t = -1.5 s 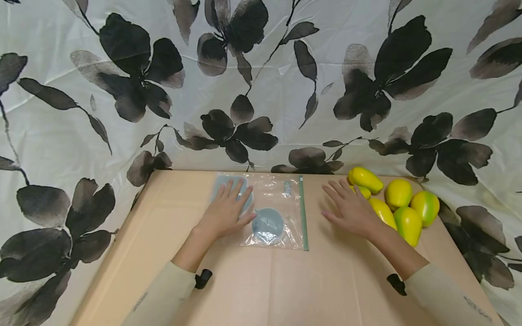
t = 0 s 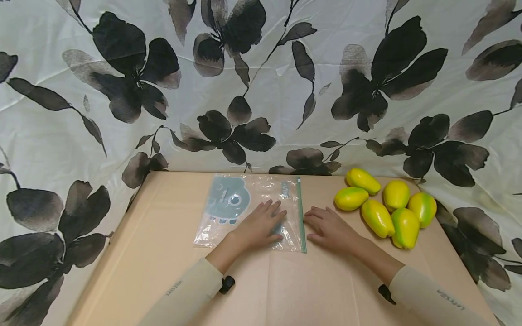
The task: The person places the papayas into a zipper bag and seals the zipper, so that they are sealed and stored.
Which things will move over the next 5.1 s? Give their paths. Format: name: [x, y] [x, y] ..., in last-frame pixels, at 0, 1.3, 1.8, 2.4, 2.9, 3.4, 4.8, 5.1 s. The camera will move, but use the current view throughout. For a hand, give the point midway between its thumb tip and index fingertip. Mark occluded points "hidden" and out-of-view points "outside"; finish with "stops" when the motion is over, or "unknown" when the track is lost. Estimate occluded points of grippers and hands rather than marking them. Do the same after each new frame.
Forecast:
left hand: [283, 225] [292, 231] [293, 228] [296, 220] [295, 220] [293, 218] [287, 218] [288, 218]

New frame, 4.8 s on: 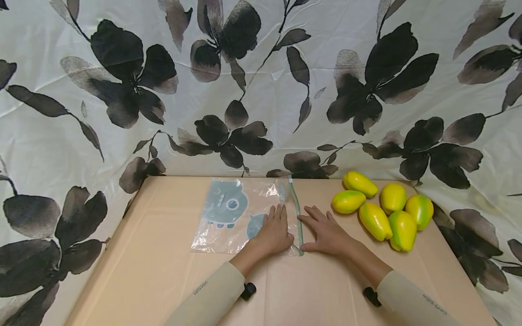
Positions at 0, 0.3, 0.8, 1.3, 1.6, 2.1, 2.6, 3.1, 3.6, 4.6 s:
left hand: [285, 220] [286, 220] [286, 221] [291, 225] [296, 229] [293, 227] [292, 228] [290, 228] stops
right hand: [297, 233] [297, 226] [296, 215] unknown

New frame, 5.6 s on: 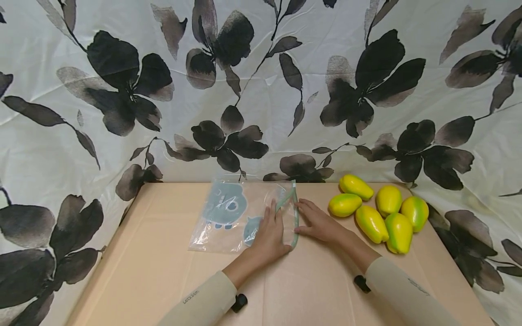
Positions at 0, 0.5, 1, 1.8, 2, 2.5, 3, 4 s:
yellow-green papaya: [345, 205] [345, 205] [345, 205] [342, 206] [341, 206] [339, 204] [337, 200] [323, 208]
right hand: [294, 217] [308, 210] [334, 201] [340, 206] [341, 206] [339, 204] [335, 200] [327, 209]

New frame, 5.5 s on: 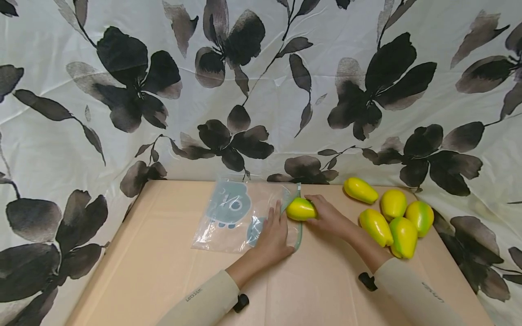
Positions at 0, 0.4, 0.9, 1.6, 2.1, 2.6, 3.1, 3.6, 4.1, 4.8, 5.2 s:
yellow-green papaya: [301, 209] [300, 209] [295, 207] [288, 202] [283, 202] [281, 201] stops
right hand: [305, 209] [305, 209] [303, 209] [300, 207] [298, 206] [298, 204] [308, 204] [333, 205] [359, 213] [370, 222] [364, 224]

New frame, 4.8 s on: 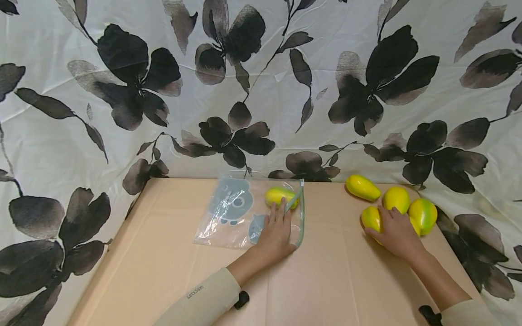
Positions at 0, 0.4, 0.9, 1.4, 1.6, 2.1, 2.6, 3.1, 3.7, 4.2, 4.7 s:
yellow-green papaya: [374, 223] [370, 222] [368, 221] [365, 216] [362, 213] [344, 206] [327, 205] [317, 203] [309, 206] [305, 208] [299, 206]
right hand: [372, 220] [366, 221] [368, 221] [367, 216] [363, 213] [347, 206] [334, 206] [323, 204] [318, 207] [309, 209] [305, 208]

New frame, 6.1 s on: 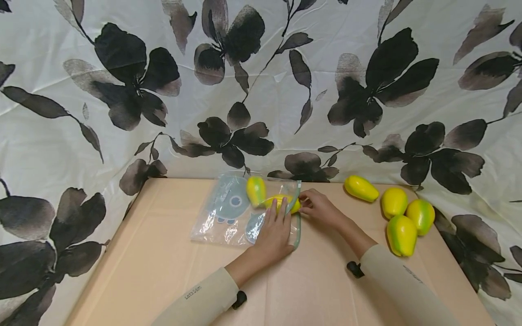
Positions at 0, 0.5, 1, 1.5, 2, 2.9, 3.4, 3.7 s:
right hand: [297, 205] [297, 205] [318, 202] [354, 204] [390, 212] [400, 230] stops

